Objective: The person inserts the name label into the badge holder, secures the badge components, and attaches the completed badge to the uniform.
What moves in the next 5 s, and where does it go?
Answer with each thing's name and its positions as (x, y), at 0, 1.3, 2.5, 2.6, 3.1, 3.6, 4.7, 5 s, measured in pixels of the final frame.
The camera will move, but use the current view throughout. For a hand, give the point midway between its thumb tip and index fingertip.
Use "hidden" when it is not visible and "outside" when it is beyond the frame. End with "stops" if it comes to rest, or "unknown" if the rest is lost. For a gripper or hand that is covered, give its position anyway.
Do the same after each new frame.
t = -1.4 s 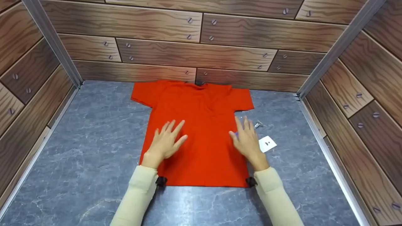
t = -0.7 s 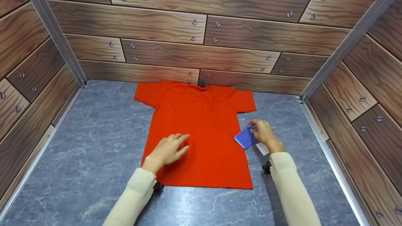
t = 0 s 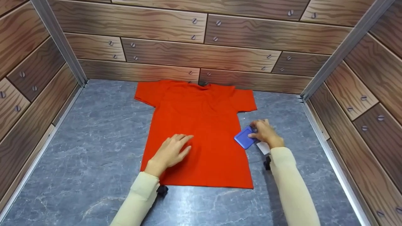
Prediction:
blue badge holder: (246, 137) (243, 138) (224, 144) (222, 144) (212, 150) (208, 146) (207, 142) (208, 143)
left hand: (198, 144) (203, 143) (202, 144) (203, 144) stops
right hand: (253, 133) (255, 133) (237, 137) (235, 138) (226, 143) stops

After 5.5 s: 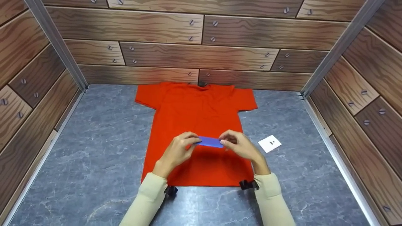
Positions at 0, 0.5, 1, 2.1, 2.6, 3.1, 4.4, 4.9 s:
blue badge holder: (209, 142) (208, 141) (208, 140) (205, 143) (204, 142) (203, 146) (197, 148) (196, 146)
metal clip with clear strap: hidden hidden hidden (223, 145) (222, 144) (220, 146) (208, 147) (207, 147)
right hand: (225, 144) (225, 143) (226, 143) (227, 145) (225, 146) (224, 147) (213, 150) (212, 149)

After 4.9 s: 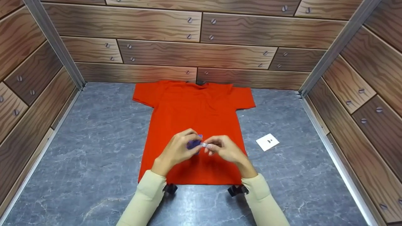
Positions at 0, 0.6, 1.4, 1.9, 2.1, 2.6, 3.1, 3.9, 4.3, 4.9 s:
left hand: (208, 146) (208, 145) (208, 148) (208, 147) (207, 148) (208, 147) (207, 147) (199, 146) (200, 145) (205, 141)

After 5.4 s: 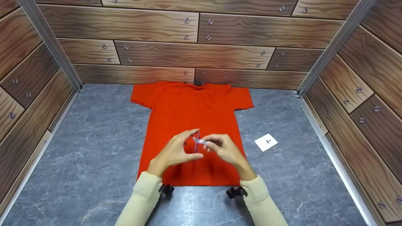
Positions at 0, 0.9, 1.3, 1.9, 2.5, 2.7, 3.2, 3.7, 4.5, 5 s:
blue badge holder: (197, 143) (196, 148) (195, 149) (192, 145) (189, 144) stops
metal clip with clear strap: (202, 142) (201, 143) (201, 143) (203, 143) (203, 145) (205, 145) (210, 142) (213, 142) (219, 146) (220, 144)
left hand: (207, 145) (208, 149) (206, 151) (204, 148) (200, 147) stops
right hand: (208, 145) (209, 146) (208, 146) (209, 147) (210, 148) (211, 148) (217, 146) (222, 147) (228, 146) (230, 146)

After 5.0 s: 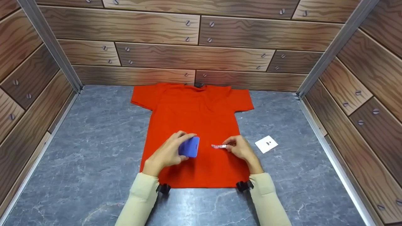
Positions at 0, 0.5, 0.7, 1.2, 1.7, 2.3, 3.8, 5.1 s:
blue badge holder: (188, 147) (189, 147) (189, 147) (189, 147) (190, 148) (190, 148) (195, 151) (196, 152)
right hand: (230, 148) (231, 148) (232, 148) (232, 149) (233, 147) (230, 150) (219, 149) (214, 151)

